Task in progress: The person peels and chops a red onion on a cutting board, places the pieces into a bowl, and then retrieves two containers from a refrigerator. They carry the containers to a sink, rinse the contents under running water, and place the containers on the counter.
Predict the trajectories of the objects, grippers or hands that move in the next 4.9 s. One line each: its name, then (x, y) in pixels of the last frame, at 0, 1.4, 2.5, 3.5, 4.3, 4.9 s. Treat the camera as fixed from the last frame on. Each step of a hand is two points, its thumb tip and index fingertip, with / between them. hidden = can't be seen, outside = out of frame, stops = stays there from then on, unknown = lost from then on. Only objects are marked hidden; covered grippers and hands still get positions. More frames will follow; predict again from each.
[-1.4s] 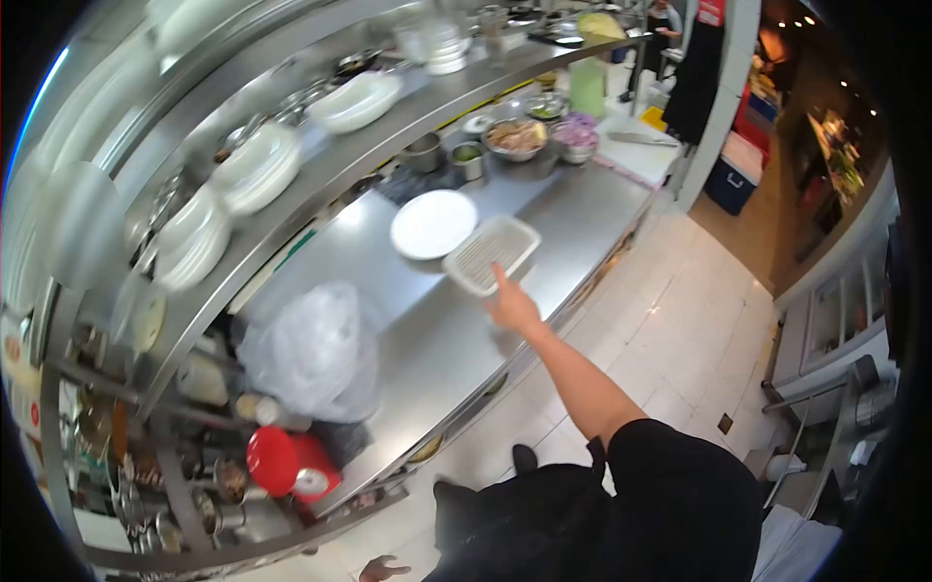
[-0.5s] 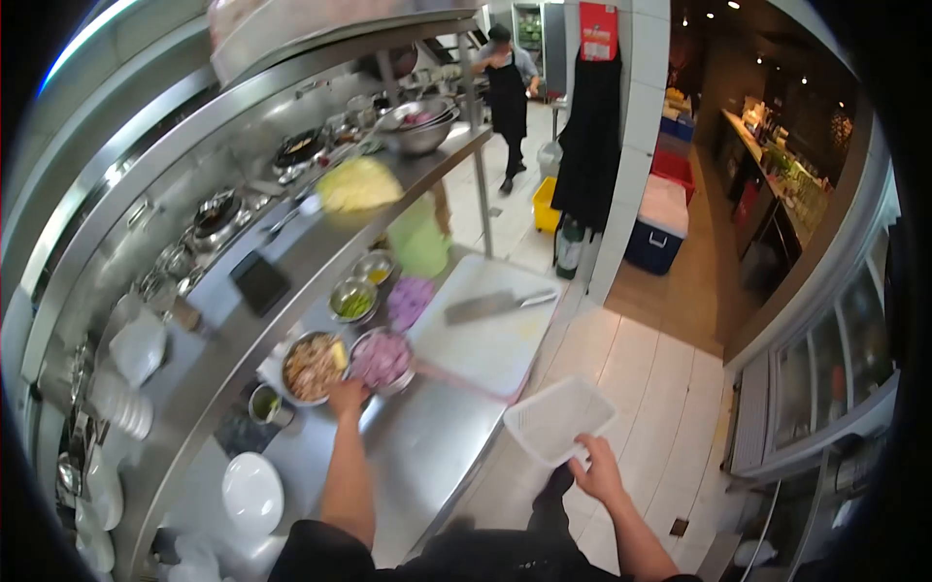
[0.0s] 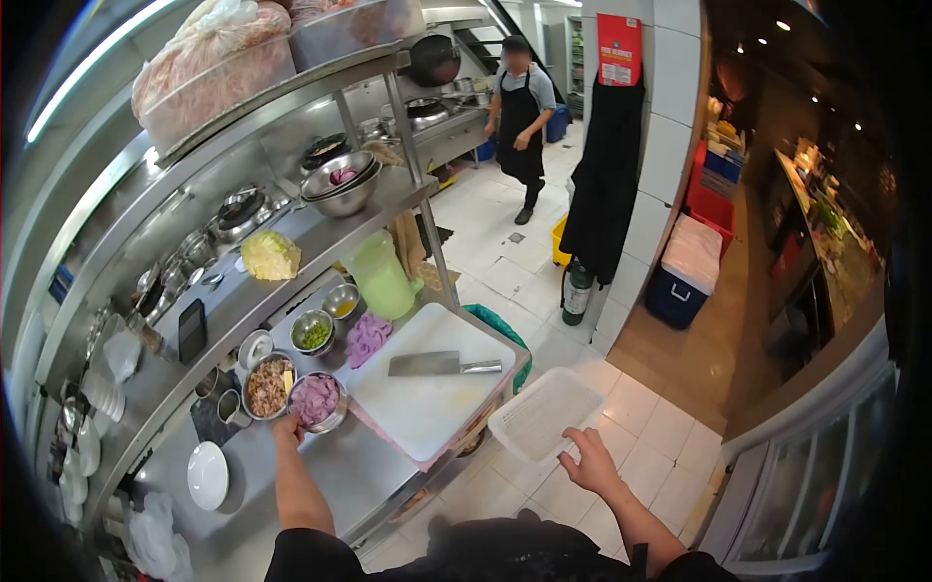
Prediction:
white plastic basket: (546, 415) (418, 406) (425, 399) (429, 382) (431, 368) (502, 300)
steel bowl of chopped red onion: (316, 400) (253, 365) hidden hidden hidden hidden
stack of empty steel bowls: (326, 419) (326, 419) (326, 419) (326, 419) (326, 419) (311, 440)
left hand: (295, 415)/(290, 416) (238, 367)/(242, 366) (286, 331)/(285, 333) (300, 354)/(298, 355) (262, 414)/(258, 416) (292, 457)/(296, 465)
right hand: (561, 453)/(566, 432) (446, 437)/(439, 417) (447, 430)/(440, 411) (463, 409)/(451, 393) (461, 396)/(452, 377) (538, 315)/(528, 300)

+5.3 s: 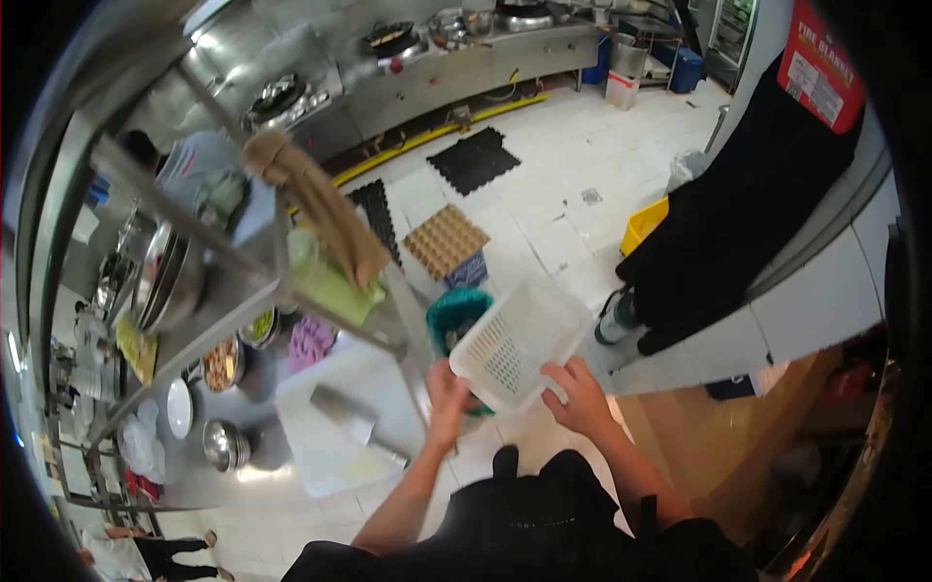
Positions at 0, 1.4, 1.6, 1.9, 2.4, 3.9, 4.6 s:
white plastic basket: (520, 346) (602, 89) (600, 88) (598, 87) (665, 58) hidden hidden
left hand: (460, 376)/(447, 359) (597, 86)/(591, 74) (539, 109)/(543, 102) (597, 79)/(584, 83) (664, 55)/(656, 61) (785, 111)/(785, 113) (805, 171)/(802, 169)
right hand: (547, 390)/(546, 367) (667, 152)/(669, 160) (666, 112)/(668, 118) (678, 113)/(680, 119) (710, 105)/(712, 109) (796, 132)/(798, 141) (799, 140)/(797, 142)

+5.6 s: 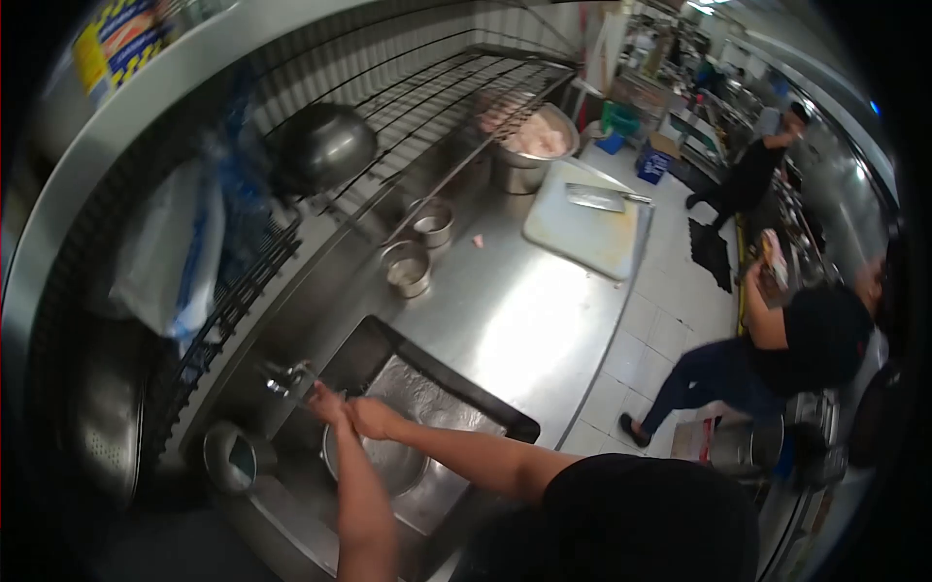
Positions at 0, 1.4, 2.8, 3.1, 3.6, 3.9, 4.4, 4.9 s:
left hand: (319, 379)/(315, 385) outside unknown
right hand: (342, 406)/(349, 407) outside unknown

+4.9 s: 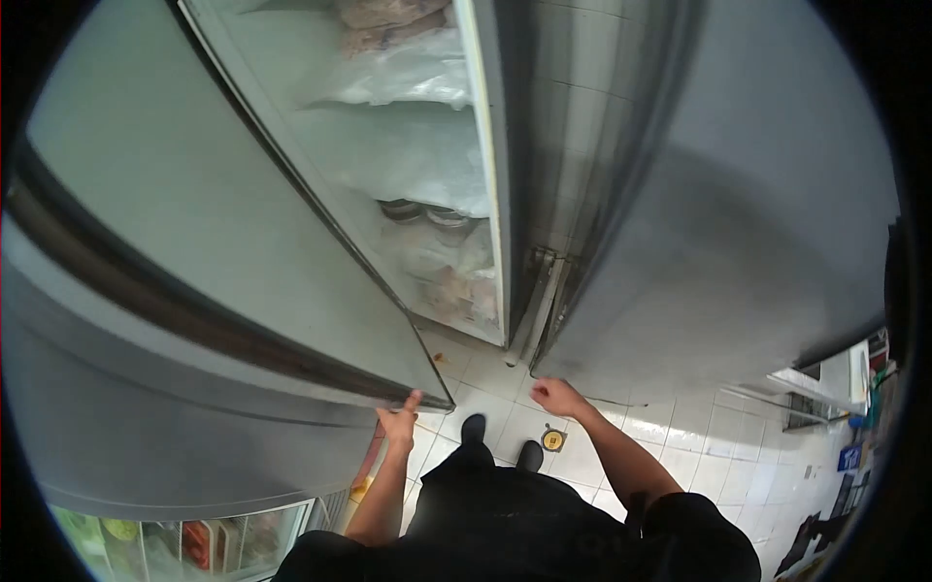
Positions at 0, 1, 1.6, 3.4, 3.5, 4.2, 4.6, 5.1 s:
steel container of grayish frozen food: (449, 220) (449, 221) (494, 337) (815, 422) (824, 406) (833, 340) stops
steel container of grayish frozen food: hidden hidden (449, 222) (642, 423) (666, 422) (801, 307) (782, 280) (792, 273)
left hand: (413, 390)/(387, 389) (399, 338)/(405, 341) (450, 217)/(450, 222) (614, 442)/(611, 436) (638, 437)/(637, 432) (782, 321)/(782, 319) (767, 290)/(767, 290) (777, 280)/(777, 280)
right hand: (530, 391)/(536, 390) (454, 210)/(461, 206) (513, 351)/(513, 355) (817, 438)/(816, 440) (828, 421)/(827, 422) (818, 274)/(813, 272) (782, 273)/(776, 276) (826, 285)/(821, 287)

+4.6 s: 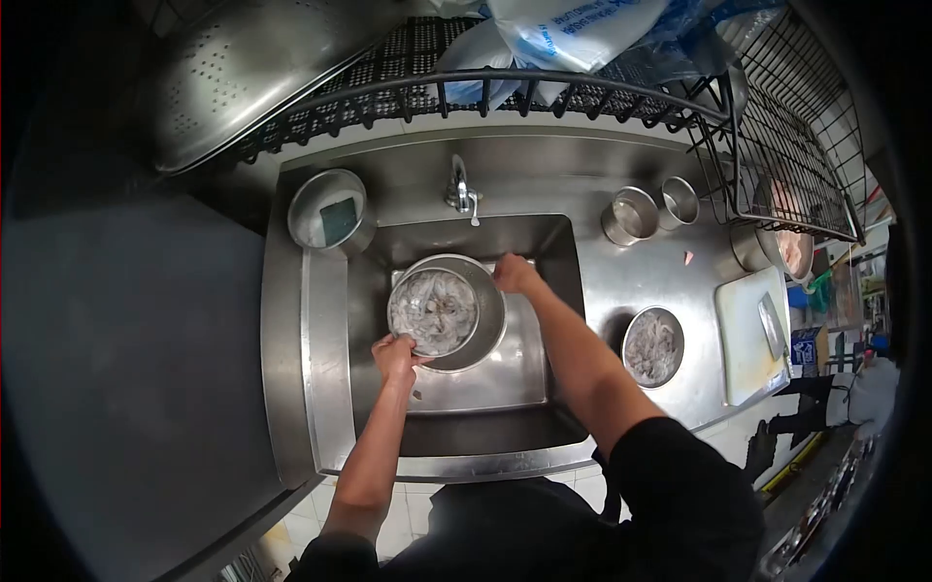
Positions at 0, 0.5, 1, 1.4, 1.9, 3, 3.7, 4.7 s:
steel container of grayish frozen food: (652, 346) (652, 346) (652, 346) (658, 352) (650, 351) (643, 345) (496, 266) (469, 266)
steel container of grayish frozen food: (433, 311) (469, 279) (469, 281) (474, 274) (475, 270) (643, 202) (660, 202) (660, 202)
small steel cup with pale food: (631, 215) (630, 216) (670, 255) (681, 264) stops
left hand: (408, 335)/(408, 334) (442, 298)/(443, 296) (438, 299)/(439, 298) (439, 293)/(441, 293) (439, 286)/(440, 287) (617, 201)/(614, 200) (469, 254)/(475, 253) (439, 271)/(440, 258)
right hand: (484, 255)/(483, 257) (633, 224)/(623, 228) (688, 267)/(686, 271) (682, 336)/(679, 334) (674, 354)/(680, 340) (657, 366)/(663, 352) (531, 271)/(530, 262) (539, 308)/(531, 309)

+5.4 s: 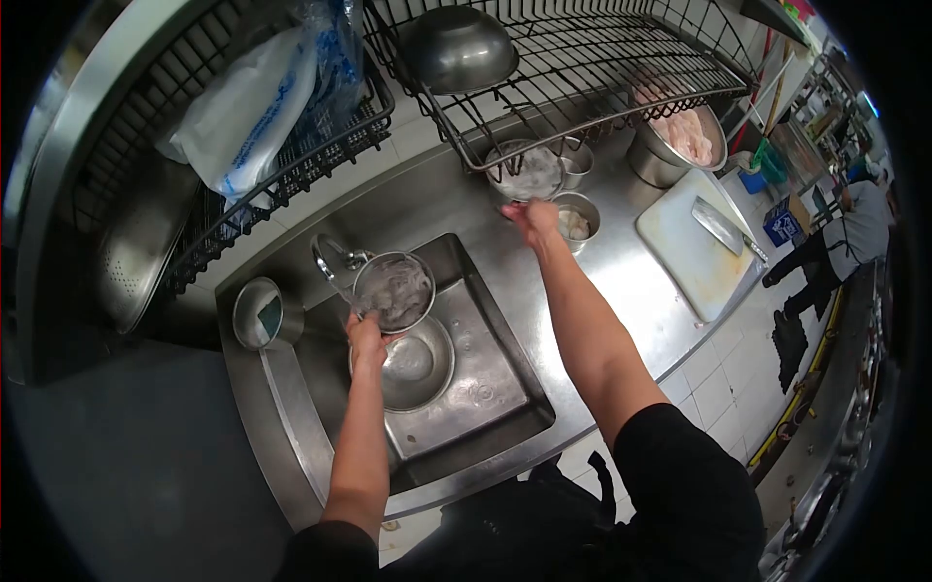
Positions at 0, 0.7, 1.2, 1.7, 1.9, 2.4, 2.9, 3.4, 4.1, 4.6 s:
steel container of grayish frozen food: (393, 292) (460, 206) stops
steel container of pale beige frozen food: hidden hidden hidden hidden hidden hidden (172, 533) (178, 528) outside outside
left hand: (375, 307)/(367, 295) (439, 210)/(427, 213) (355, 333)/(351, 326) outside outside outside (178, 539)/(179, 541) (181, 533)/(181, 535) outside outside
right hand: (530, 187)/(517, 192) (573, 350)/(567, 359) (555, 402)/(552, 405) (386, 576)/(390, 576) outside outside (317, 577)/(322, 573) outside outside outside

